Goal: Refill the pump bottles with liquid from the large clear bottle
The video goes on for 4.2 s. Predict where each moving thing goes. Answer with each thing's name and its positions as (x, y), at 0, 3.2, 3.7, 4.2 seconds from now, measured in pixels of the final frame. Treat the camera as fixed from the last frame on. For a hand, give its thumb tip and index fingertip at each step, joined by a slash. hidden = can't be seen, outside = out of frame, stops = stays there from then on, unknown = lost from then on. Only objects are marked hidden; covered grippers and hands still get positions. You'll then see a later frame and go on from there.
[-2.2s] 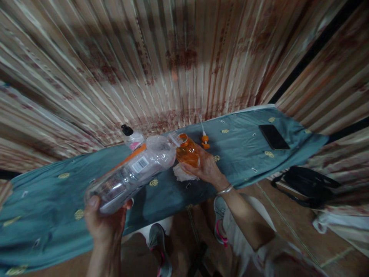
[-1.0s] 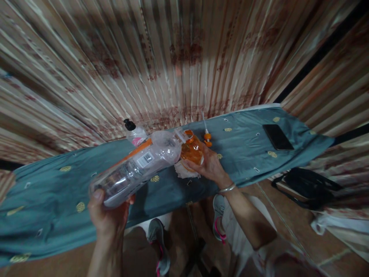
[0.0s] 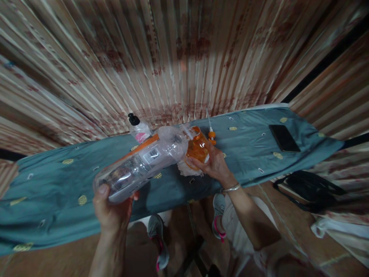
left hand: (107, 184)/(119, 172) (120, 178)/(127, 170) (118, 180)/(127, 170) (112, 182)/(122, 168)

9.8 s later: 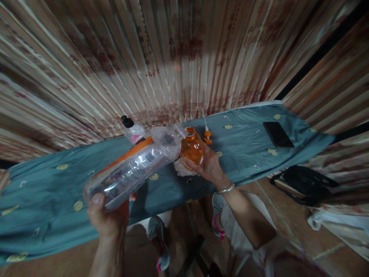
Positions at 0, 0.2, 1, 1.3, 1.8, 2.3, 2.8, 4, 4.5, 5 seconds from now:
large clear bottle with orange label: (133, 165) (133, 165) (133, 166) (133, 166) (133, 165) (133, 165) (133, 166) (135, 165) (141, 162) (140, 165)
left hand: (105, 190)/(107, 172) (105, 191)/(106, 174) (106, 190)/(106, 172) (107, 190)/(105, 172) (108, 190)/(108, 176) (109, 190)/(106, 175) (106, 192)/(107, 176) (107, 190)/(111, 184) (111, 187)/(119, 175) (110, 189)/(117, 176)

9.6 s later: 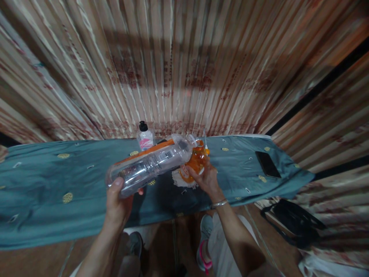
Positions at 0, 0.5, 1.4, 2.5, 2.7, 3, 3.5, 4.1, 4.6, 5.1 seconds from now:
right hand: (187, 166)/(196, 154) (187, 165)/(195, 152) (186, 166)/(196, 152) (186, 164)/(199, 145) (190, 162)/(196, 146) (192, 158)/(193, 148) (186, 162)/(193, 142) (185, 161)/(193, 145) stops

